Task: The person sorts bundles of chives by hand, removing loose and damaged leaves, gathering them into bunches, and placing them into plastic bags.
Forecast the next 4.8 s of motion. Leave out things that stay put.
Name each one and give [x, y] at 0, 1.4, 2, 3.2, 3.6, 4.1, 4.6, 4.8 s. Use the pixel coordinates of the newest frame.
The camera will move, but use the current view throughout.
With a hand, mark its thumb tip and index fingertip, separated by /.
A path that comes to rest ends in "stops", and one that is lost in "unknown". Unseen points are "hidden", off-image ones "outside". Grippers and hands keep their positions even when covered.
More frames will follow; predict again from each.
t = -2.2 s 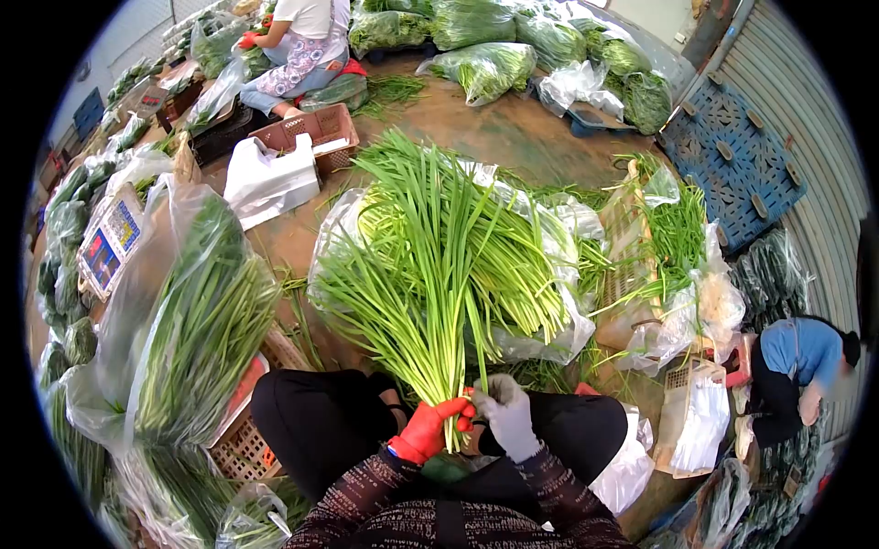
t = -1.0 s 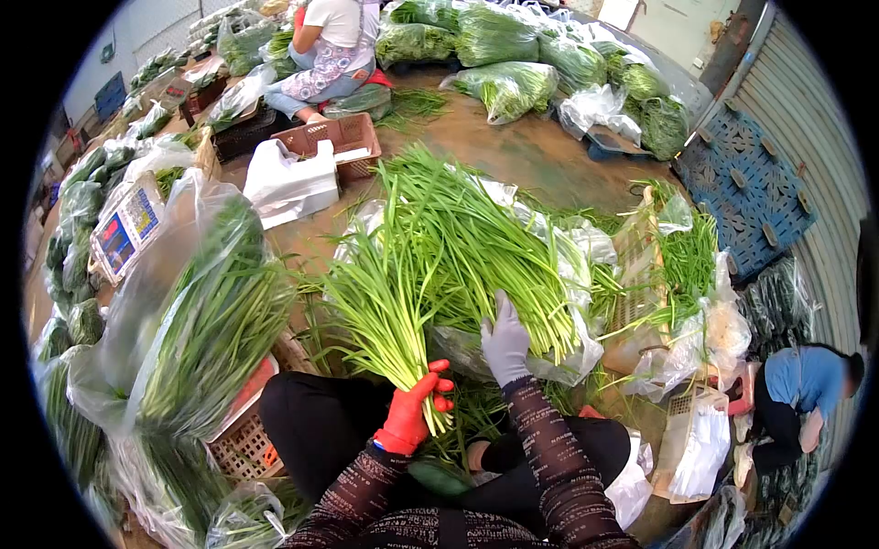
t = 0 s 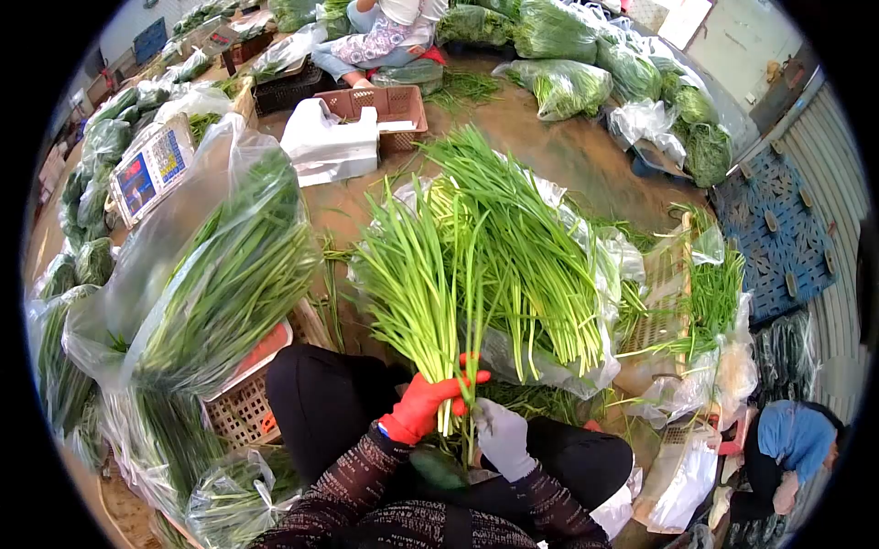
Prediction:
large bunch of green chives: [419, 305] [416, 319] [404, 309] [410, 315] [423, 318] [453, 336] stops
left hand: [467, 381]/[476, 360] [456, 391]/[459, 370] [444, 379]/[447, 358] [457, 383]/[460, 361] [461, 388]/[467, 367] [483, 408]/[488, 390] [481, 409]/[482, 386] [474, 405]/[480, 384]
right hand: [475, 414]/[477, 403] [455, 429]/[464, 430] [484, 402]/[495, 390] [499, 368]/[514, 367] [544, 352]/[549, 354] [478, 430]/[485, 428] [485, 353]/[493, 354] [500, 354]/[495, 353]

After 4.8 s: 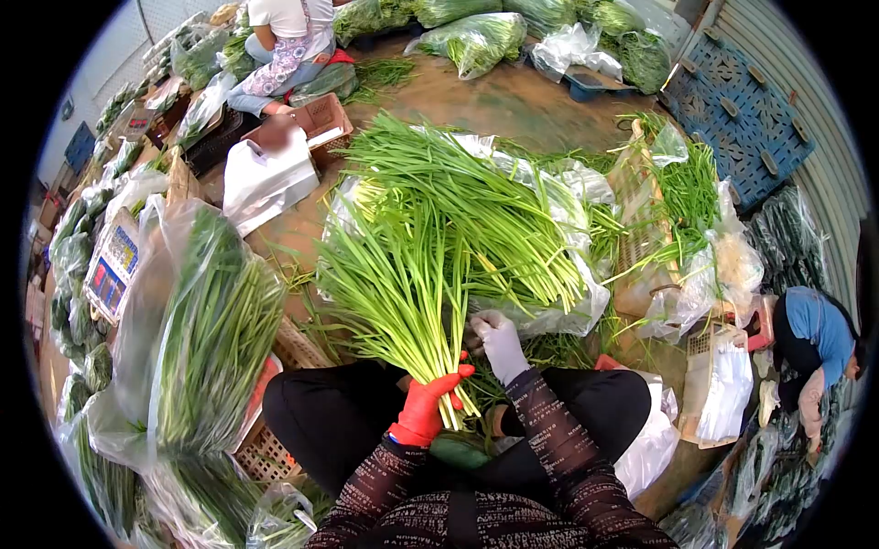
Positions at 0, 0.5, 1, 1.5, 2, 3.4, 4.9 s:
large bunch of green chives: [409, 313] [409, 308] [398, 305] [381, 311] [396, 306] [402, 302] [374, 307]
left hand: [455, 378]/[459, 355] [459, 374]/[465, 362] [448, 370]/[450, 357] [415, 387]/[426, 370] [449, 376]/[460, 358] [468, 385]/[461, 371] [432, 368]/[438, 348]
right hand: [473, 320]/[468, 320] [463, 326]/[461, 324] [494, 435]/[507, 432] [496, 297]/[501, 298] [476, 381]/[473, 381] [465, 343]/[471, 339] [533, 292]/[533, 290]

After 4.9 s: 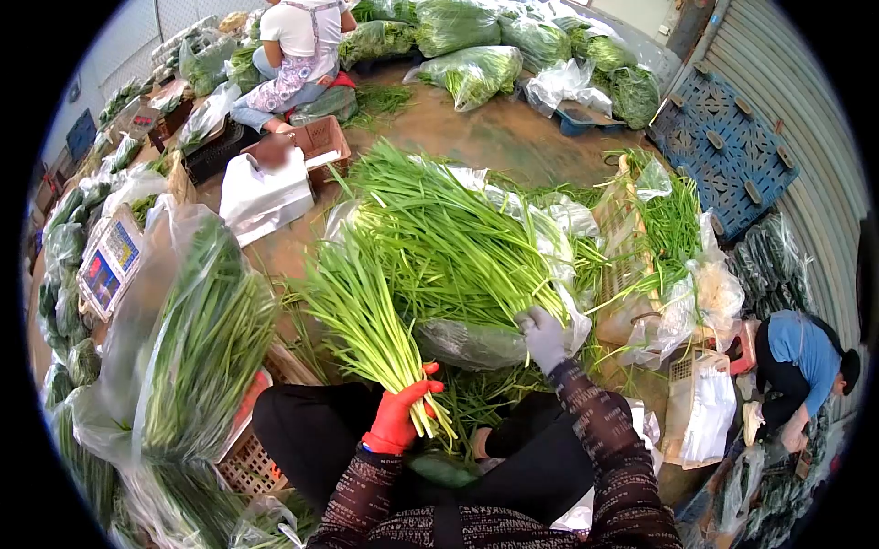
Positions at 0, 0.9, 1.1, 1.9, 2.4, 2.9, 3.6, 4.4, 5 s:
large bunch of green chives: [368, 327] [398, 323] [395, 323] [413, 335] [392, 336] [332, 332] [373, 326] [414, 339] [411, 336]
small handful of chives: hidden hidden hidden hidden hidden [508, 281] [507, 289] [452, 325] hidden
left hand: [422, 387]/[428, 369] [455, 391]/[456, 376] [452, 390]/[454, 377] [462, 408]/[466, 399] [453, 395]/[465, 380] [391, 426]/[413, 394] [425, 392]/[438, 368] [456, 406]/[470, 387] [449, 408]/[462, 395]
right hand: [519, 318]/[519, 317] [490, 474]/[482, 472] [549, 395]/[560, 388] [466, 418]/[472, 410] [517, 419]/[499, 416] [521, 340]/[536, 321] [536, 347]/[529, 349] [479, 405]/[483, 406] [456, 398]/[453, 374]

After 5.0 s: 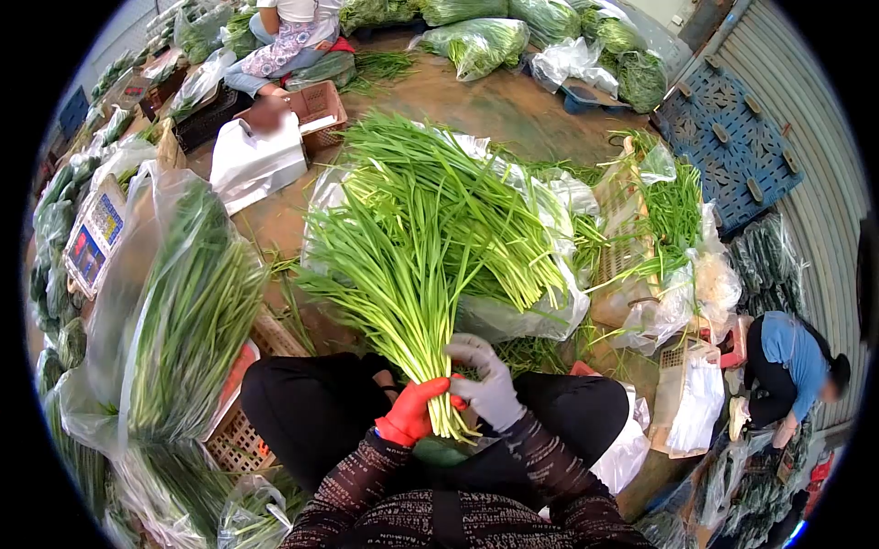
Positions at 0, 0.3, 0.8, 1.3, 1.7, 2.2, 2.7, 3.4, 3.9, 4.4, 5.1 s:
large bunch of green chives: [405, 309] [341, 304] [366, 297] [365, 299] [367, 297] [378, 304] [413, 300] [416, 300] [414, 302] [415, 304] [406, 299]
small handful of chives: hidden [494, 233] [503, 217] [494, 234] [652, 160] [467, 265] [462, 284] hidden hidden hidden hidden
left hand: [443, 385]/[457, 372] [403, 415]/[420, 365] [421, 381]/[436, 340] [423, 378]/[438, 339] [426, 377]/[440, 337] [437, 367]/[444, 343] [450, 379]/[469, 367] [450, 382]/[461, 365] [454, 384]/[457, 362] [455, 384]/[457, 361] [440, 371]/[445, 366]
right hand: [451, 376]/[449, 351] [512, 303]/[536, 277] [540, 286]/[549, 281] [531, 323]/[523, 323] [644, 241]/[630, 253] [484, 351]/[501, 330] [471, 394]/[467, 368] [468, 335]/[470, 330] [466, 344]/[467, 334] [482, 354]/[476, 347] [509, 386]/[499, 386]

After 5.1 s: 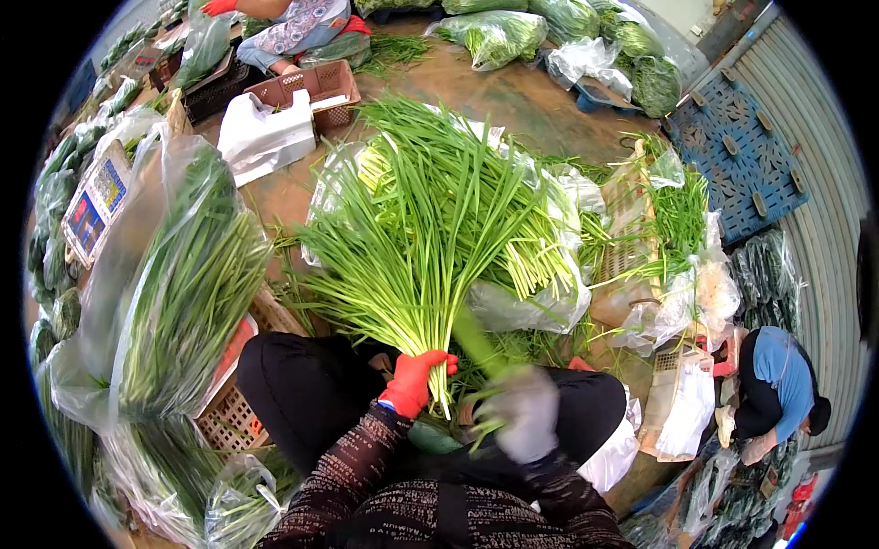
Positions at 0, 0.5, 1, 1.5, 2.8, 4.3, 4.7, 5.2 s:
large bunch of green chives: [412, 281] [427, 276] [427, 284] [427, 285] [379, 274] [416, 284] [408, 280] [401, 278]
small handful of chives: hidden hidden hidden hidden [503, 235] [472, 264] hidden hidden
left hand: [443, 357]/[446, 352] [449, 368]/[462, 365] [452, 381]/[465, 363] [448, 383]/[464, 361] [446, 372]/[456, 336] [454, 375]/[459, 360] [448, 367]/[450, 352] [454, 375]/[452, 356]
right hand: [516, 375]/[506, 374] [458, 345]/[463, 328] [472, 345]/[470, 335] [493, 330]/[470, 340] [519, 313]/[523, 316] [463, 359]/[471, 353] [534, 364]/[526, 368] [444, 322]/[462, 318]

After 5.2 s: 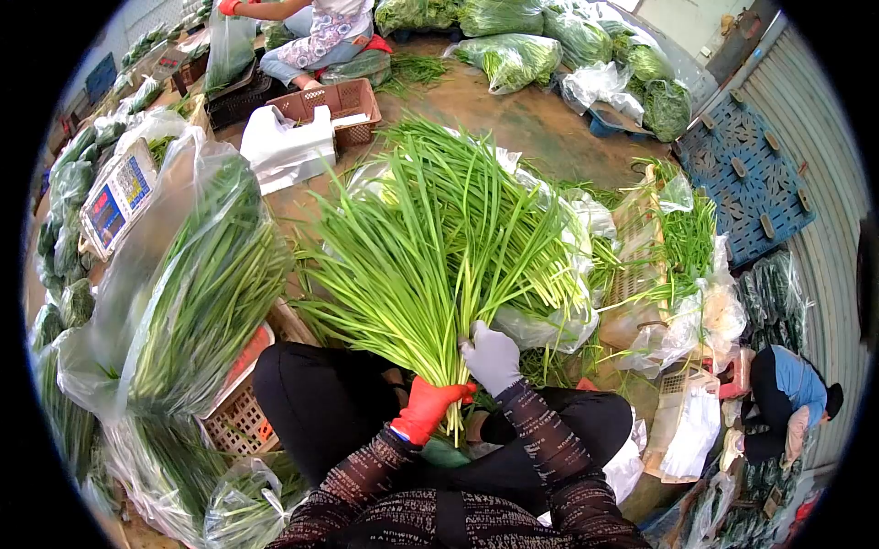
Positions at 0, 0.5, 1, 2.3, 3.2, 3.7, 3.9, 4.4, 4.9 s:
large bunch of green chives: [419, 295] [427, 292] [428, 295] [580, 321] [556, 253] hidden hidden [153, 336] [166, 296]
clear plastic bag of chives: [190, 285] [190, 285] [190, 285] [190, 285] [190, 285] [199, 300] [215, 286] [227, 330] [222, 312]
left hand: [466, 390]/[465, 373] [446, 378]/[464, 353] [451, 393]/[457, 375] [466, 410]/[468, 390] [319, 407]/[300, 345] [53, 291]/[62, 274] [87, 299]/[92, 288] [79, 369]/[63, 335] [105, 415]/[82, 352]
right hand: [459, 339]/[476, 335] [515, 395]/[514, 386] [477, 336]/[478, 308] [568, 368]/[541, 337] [566, 260]/[518, 209] [98, 68]/[96, 71] unknown

